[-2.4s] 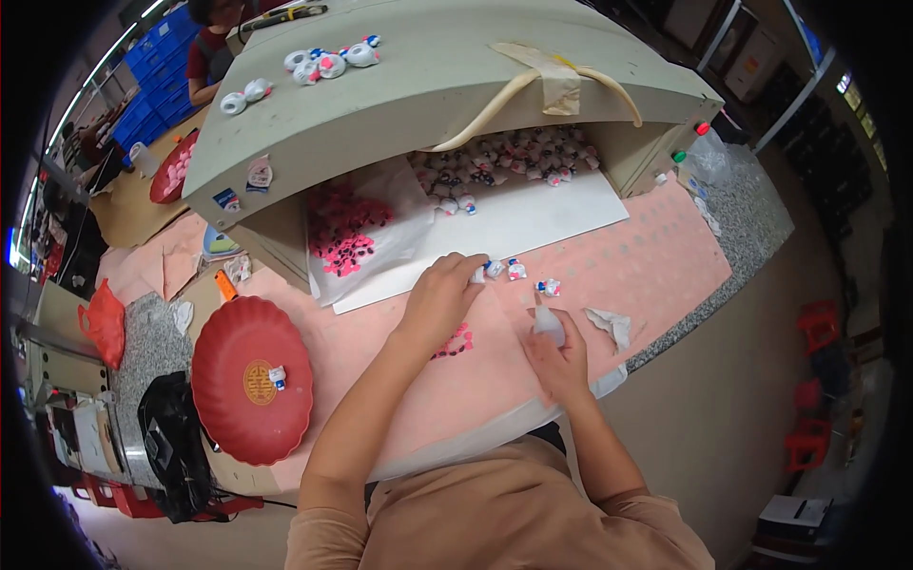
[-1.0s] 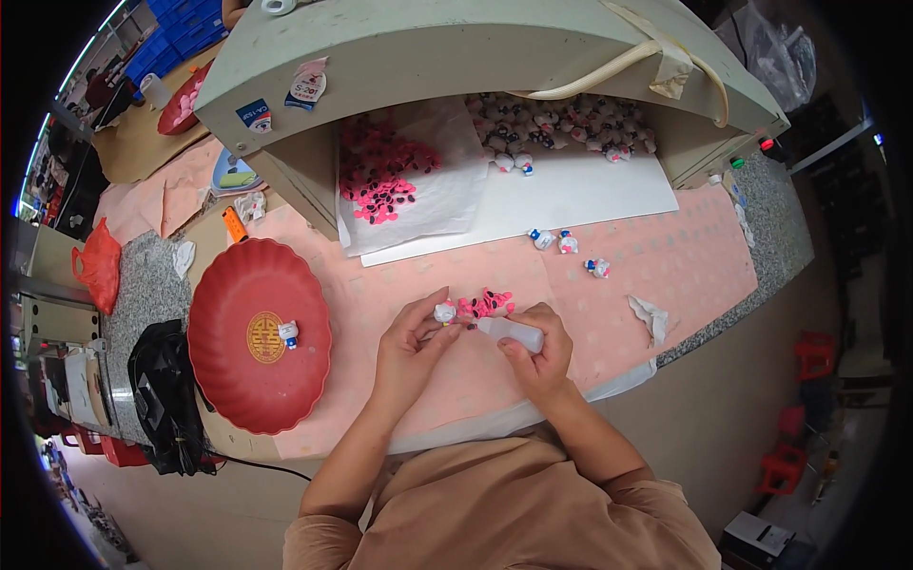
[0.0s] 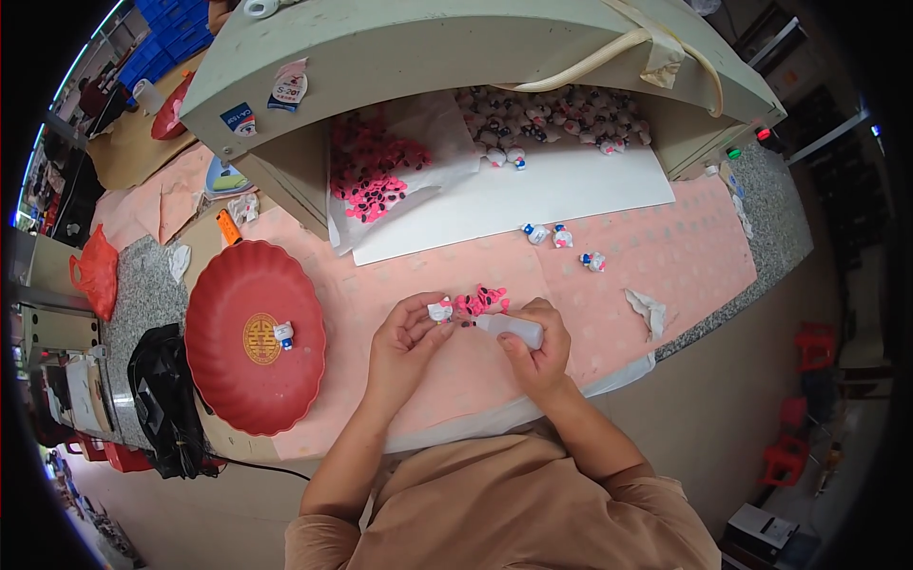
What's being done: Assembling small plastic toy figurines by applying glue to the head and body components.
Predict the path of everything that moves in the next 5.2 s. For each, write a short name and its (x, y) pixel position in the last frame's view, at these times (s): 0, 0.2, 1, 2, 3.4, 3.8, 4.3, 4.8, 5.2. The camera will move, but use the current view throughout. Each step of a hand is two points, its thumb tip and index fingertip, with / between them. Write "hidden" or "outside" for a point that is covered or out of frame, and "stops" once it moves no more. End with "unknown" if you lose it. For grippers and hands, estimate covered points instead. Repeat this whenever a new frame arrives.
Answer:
small translucent glue bottle: (514, 331) (514, 328) (533, 318) (517, 329) (512, 336) (564, 313) (588, 297) (601, 295) (571, 296)
white cat figurine: (441, 309) (441, 309) (423, 296) (464, 341) (469, 342) (274, 330) (218, 322) stops
white cat figurine: (535, 232) (535, 232) (535, 232) (535, 232) (535, 232) (535, 232) (517, 244) (498, 257) (384, 295)
left hand: (447, 328)/(439, 297) (448, 330)/(440, 298) (422, 311)/(417, 275) (466, 350)/(464, 306) (454, 346)/(463, 325) (290, 335)/(268, 307) (538, 252)/(548, 231) (496, 272)/(500, 245) (328, 322)/(289, 284)
right hand: (494, 334)/(513, 315) (497, 332)/(513, 314) (518, 322)/(518, 308) (485, 344)/(482, 336) (474, 348)/(481, 334) (537, 319)/(533, 294) (571, 308)/(578, 292) (614, 292)/(597, 292) (572, 299)/(570, 296)

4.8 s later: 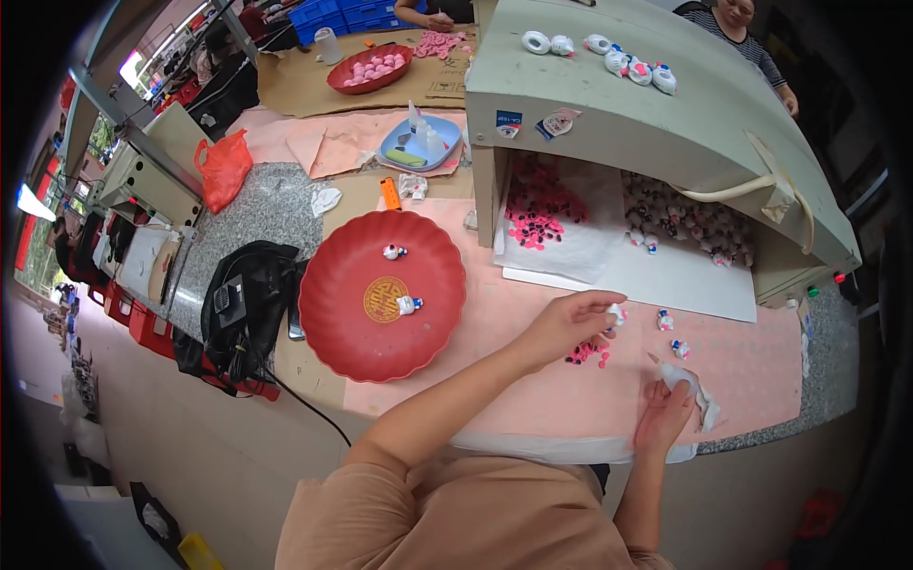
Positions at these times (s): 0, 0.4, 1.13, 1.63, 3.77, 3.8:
small translucent glue bottle: (676, 378) (655, 368) (594, 385) (586, 393) (640, 398) (644, 396)
white cat figurine: (394, 252) (394, 252) (525, 345) (568, 372) (436, 319) (407, 312)
white cat figurine: (615, 315) (521, 308) stops
left hand: (612, 325)/(619, 307) (468, 308)/(450, 264) (501, 364)/(505, 331) (543, 388)/(557, 360) (424, 341)/(432, 310) (400, 333)/(405, 303)
right hand: (687, 377)/(674, 374) (655, 371)/(653, 369) (563, 384)/(568, 365) (561, 387)/(562, 365) (598, 395)/(600, 377) (608, 391)/(613, 372)

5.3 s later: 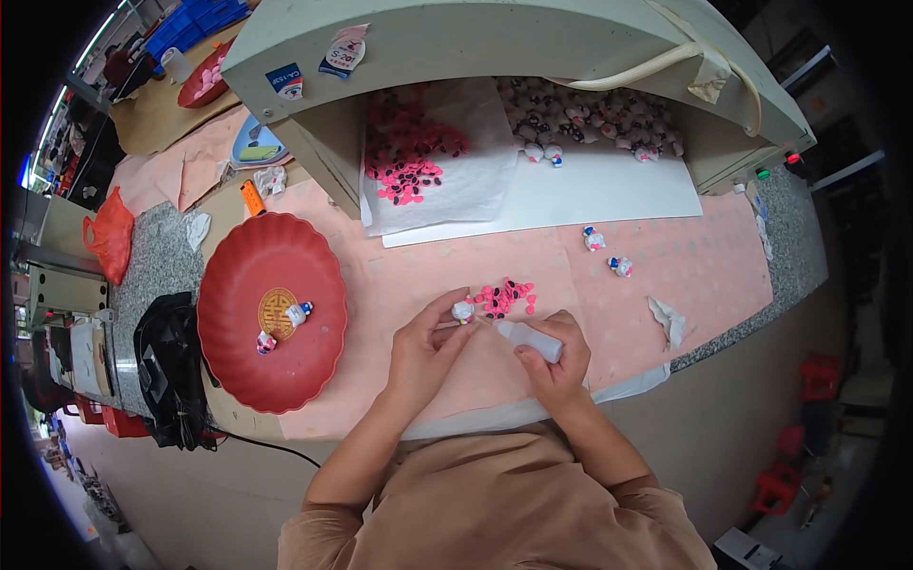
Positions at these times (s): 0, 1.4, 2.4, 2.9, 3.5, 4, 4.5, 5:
small translucent glue bottle: (532, 339) (534, 341) (538, 337) (552, 314) (555, 323) (529, 333) (565, 319) (556, 325)
right hand: (508, 348)/(535, 325) (514, 345)/(536, 327) (522, 339)/(539, 325) (543, 316)/(546, 299) (536, 330)/(530, 305) (526, 336)/(519, 315) (544, 324)/(543, 307) (536, 325)/(536, 314)

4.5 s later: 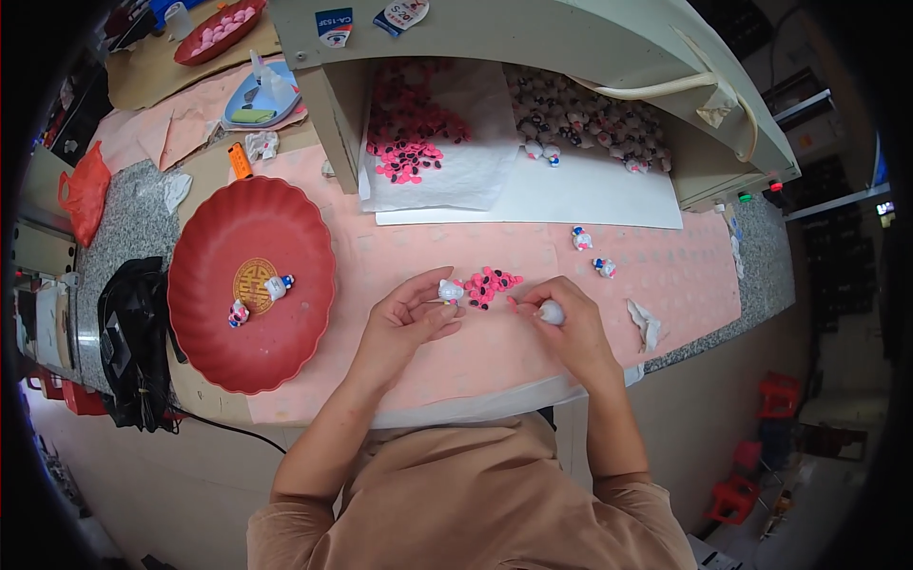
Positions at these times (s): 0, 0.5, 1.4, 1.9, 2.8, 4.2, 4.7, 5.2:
small translucent glue bottle: (551, 312) (541, 317) (518, 311) (514, 319) (589, 318) (515, 327) (511, 328) (520, 330)
white cat figurine: (451, 291) (455, 296) (468, 314) (471, 320) (268, 307) stops
white cat figurine: (581, 238) (581, 238) (581, 238) (581, 238) (581, 238) (442, 293) stops
tiny pink toy sunglasses: (511, 301) (511, 306) (469, 318) hidden hidden hidden hidden hidden
left hand: (449, 310)/(448, 271) (454, 316)/(454, 275) (464, 331)/(472, 293) (463, 329)/(476, 303) (391, 268)/(394, 221) (450, 313)/(443, 272) (453, 316)/(448, 275) (453, 316)/(445, 283)
right hand: (529, 316)/(530, 299) (521, 316)/(522, 306) (482, 321)/(493, 312) (476, 331)/(485, 311) (568, 319)/(582, 301) (494, 333)/(519, 309) (490, 335)/(514, 311) (497, 335)/(521, 316)

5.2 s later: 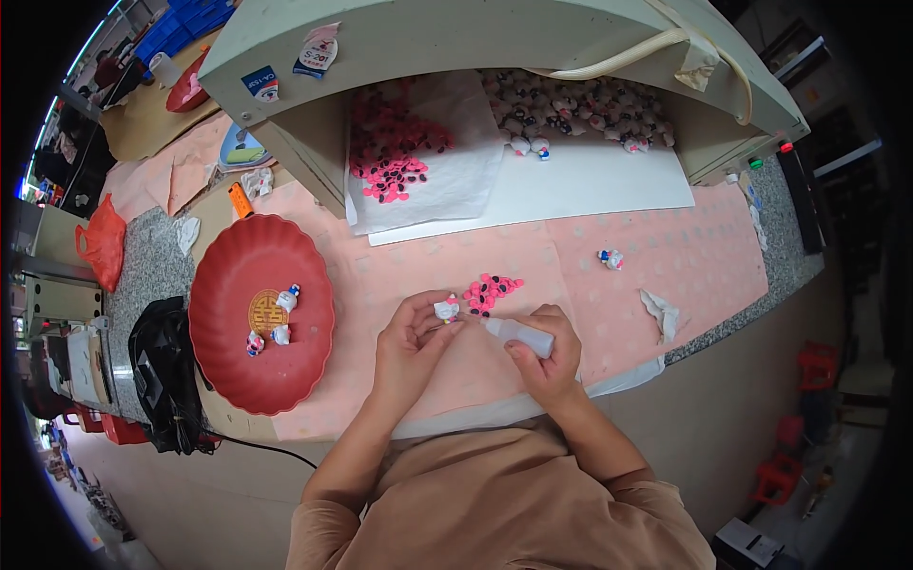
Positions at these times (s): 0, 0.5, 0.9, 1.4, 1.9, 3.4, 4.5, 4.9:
small translucent glue bottle: (522, 336) (521, 333) (525, 331) (564, 300) (555, 313) (517, 329) (647, 304) (587, 312)
white cat figurine: (447, 308) (446, 310) (447, 308) (431, 297) (442, 300) (475, 328) (261, 323) (261, 323)
white cat figurine: (611, 259) (611, 259) (611, 259) (611, 259) (611, 259) (611, 259) (501, 286) (452, 298)
left hand: (457, 327)/(446, 294) (456, 328)/(444, 298) (455, 326)/(444, 295) (439, 317)/(430, 284) (447, 323)/(439, 282) (462, 339)/(472, 315) (613, 282)/(625, 266) (462, 316)/(457, 275)
right hand: (499, 343)/(522, 321) (500, 339)/(520, 319) (507, 335)/(520, 318) (547, 299)/(559, 282) (534, 313)/(531, 298) (477, 344)/(482, 324) (646, 306)/(639, 288) (585, 310)/(587, 303)

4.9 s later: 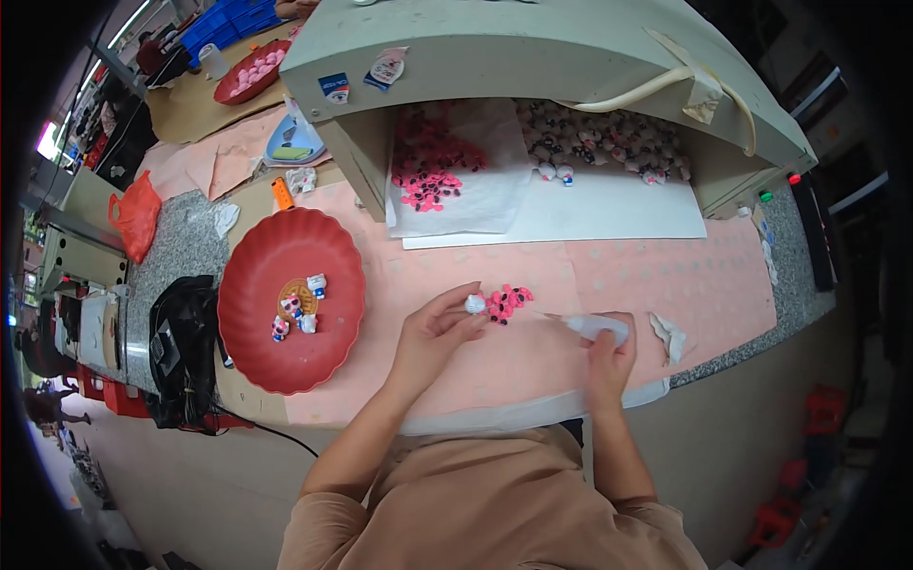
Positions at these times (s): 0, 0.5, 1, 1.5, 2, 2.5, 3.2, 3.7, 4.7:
small translucent glue bottle: (599, 329) (545, 339) (539, 341) (547, 340) (546, 337) (547, 329) (533, 340) (555, 332) (542, 331)
white cat figurine: (475, 304) (477, 308) (482, 312) (478, 309) (479, 311) (456, 296) (469, 313) (475, 315) (492, 331)
left hand: (483, 321)/(482, 284) (480, 328)/(479, 293) (484, 332)/(483, 296) (480, 329)/(479, 299) (480, 329)/(479, 301) (457, 312)/(452, 286) (469, 325)/(471, 299) (478, 333)/(479, 300) (486, 347)/(496, 315)
right hand: (597, 327)/(599, 321) (523, 345)/(548, 324) (517, 347)/(541, 327) (525, 345)/(547, 327) (525, 341)/(546, 325) (525, 329)/(542, 316) (502, 335)/(500, 314) (520, 331)/(522, 327) (510, 341)/(519, 332)

